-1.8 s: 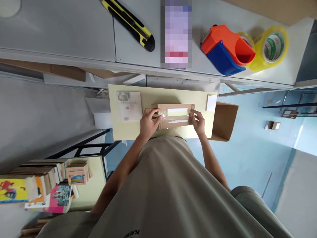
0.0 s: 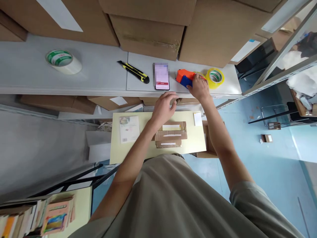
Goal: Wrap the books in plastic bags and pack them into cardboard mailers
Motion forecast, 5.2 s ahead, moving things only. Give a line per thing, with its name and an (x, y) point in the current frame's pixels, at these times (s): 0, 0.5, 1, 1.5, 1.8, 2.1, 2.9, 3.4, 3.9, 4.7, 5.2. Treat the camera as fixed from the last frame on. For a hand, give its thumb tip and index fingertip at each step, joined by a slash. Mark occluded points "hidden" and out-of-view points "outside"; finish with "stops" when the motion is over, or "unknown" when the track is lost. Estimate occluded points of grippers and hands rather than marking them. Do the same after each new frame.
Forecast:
orange and blue tape dispenser: (188, 79) (173, 120) (168, 132) (169, 139) (170, 138) (173, 138) (176, 134) (185, 140) (177, 131) (180, 131) (209, 126)
left hand: (174, 101)/(179, 99) (168, 131)/(166, 130) (163, 137)/(162, 136) (161, 130)/(159, 130) (163, 127)/(161, 129) (163, 127)/(161, 128) (155, 133)/(154, 134) (146, 130)/(144, 132) (150, 127)/(148, 131) (162, 129)/(158, 130) (159, 128)/(156, 131)
right hand: (185, 76)/(190, 73) (168, 127)/(171, 126) (164, 138)/(167, 136) (168, 146)/(172, 142) (168, 143)/(175, 142) (170, 143)/(179, 140) (173, 144)/(175, 131) (182, 144)/(187, 139) (171, 132)/(185, 132) (175, 132)/(186, 131) (204, 127)/(211, 128)

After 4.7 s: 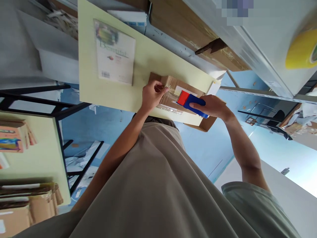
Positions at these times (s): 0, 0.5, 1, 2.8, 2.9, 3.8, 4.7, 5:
small cardboard mailer box with white labels: (175, 97) (175, 97) (175, 97) (178, 98) (179, 98) (171, 92) (181, 95) (182, 94)
orange and blue tape dispenser: (192, 104) (225, 114) (213, 108) (287, 19) stops
left hand: (169, 88)/(163, 86) (166, 85)/(159, 86) (164, 85)/(160, 86) (172, 94)/(164, 89) (174, 93)/(165, 90) (148, 101)/(149, 98) (162, 96)/(151, 84) (176, 101)/(171, 92)
right hand: (187, 104)/(200, 109) (222, 114)/(226, 118) (209, 111)/(215, 110) (191, 104)/(196, 100) unknown

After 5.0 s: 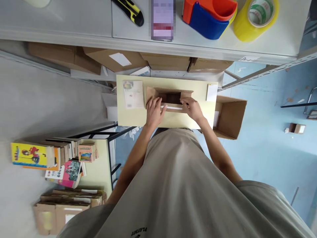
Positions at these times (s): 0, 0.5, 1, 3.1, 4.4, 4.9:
white book in plastic wrap: (133, 94) (133, 94) (133, 94) (123, 96) (180, 104) (178, 106)
left hand: (166, 105)/(163, 101) (162, 117)/(161, 110) (163, 115)/(162, 112) (123, 98)/(124, 98) (172, 99)/(175, 99) (171, 103)/(175, 104)
right hand: (183, 100)/(179, 99) (176, 100)/(175, 93) (191, 103)/(190, 103) (122, 98)/(122, 100) (185, 107)/(186, 99) (189, 102)/(184, 100)

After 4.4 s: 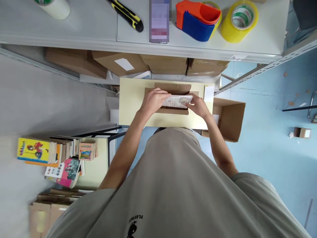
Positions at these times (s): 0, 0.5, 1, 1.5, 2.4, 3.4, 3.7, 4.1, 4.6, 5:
orange and blue tape dispenser: (198, 20) (198, 20) (198, 20) (198, 20) (198, 20) (198, 20) (195, 20) (180, 66) (166, 95) (158, 108)
left hand: (169, 95)/(172, 96) (169, 102)/(173, 103) (152, 104)/(142, 95) (160, 109)/(155, 100) (159, 99)/(159, 94) (165, 81)/(166, 75) (181, 45)/(184, 38) (168, 88)/(167, 85) (160, 107)/(161, 108) (142, 97)/(151, 103)
right hand: (181, 104)/(183, 97) (185, 101)/(181, 99) (195, 98)/(199, 94) (194, 94)/(200, 89) (187, 98)/(186, 97) (193, 80)/(191, 72) (191, 28)/(198, 9) (175, 76)/(182, 74) (160, 104)/(166, 102) (156, 116)/(164, 113)

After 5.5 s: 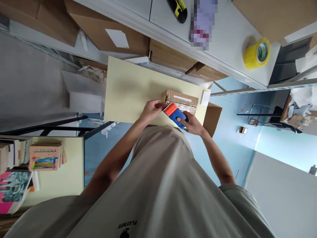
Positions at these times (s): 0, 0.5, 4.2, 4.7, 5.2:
small cardboard mailer box with white labels: (180, 103) (180, 103) (166, 103) stops
orange and blue tape dispenser: (175, 115) (199, 110) hidden (185, 130) (189, 129)
left hand: (169, 104)/(165, 106) (161, 94)/(157, 99) (165, 114)/(156, 109) (181, 144)/(178, 137) (188, 147)/(186, 141)
right hand: (175, 119)/(179, 119) (194, 112)/(203, 114) unknown

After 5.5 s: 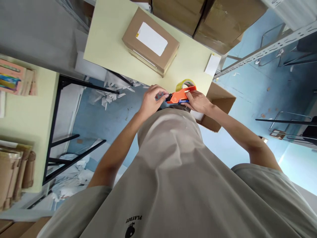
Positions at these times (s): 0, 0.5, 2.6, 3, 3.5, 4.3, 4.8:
small cardboard mailer box with white labels: (151, 42) (151, 42) (159, 49) (159, 51) (159, 52) (159, 54) (157, 51)
orange and blue tape dispenser: (181, 94) (177, 90) (176, 95) (188, 96) (187, 72) (171, 88) (183, 75)
left hand: (170, 95)/(166, 94) (165, 83)/(162, 86) (157, 73)/(154, 74) (157, 74)/(153, 75) unknown
right hand: (180, 103)/(182, 96) (178, 97)/(181, 88) (174, 100)/(177, 96) (186, 101)/(189, 97) (185, 77)/(185, 73) (174, 93)/(170, 91) (181, 80)/(183, 77)

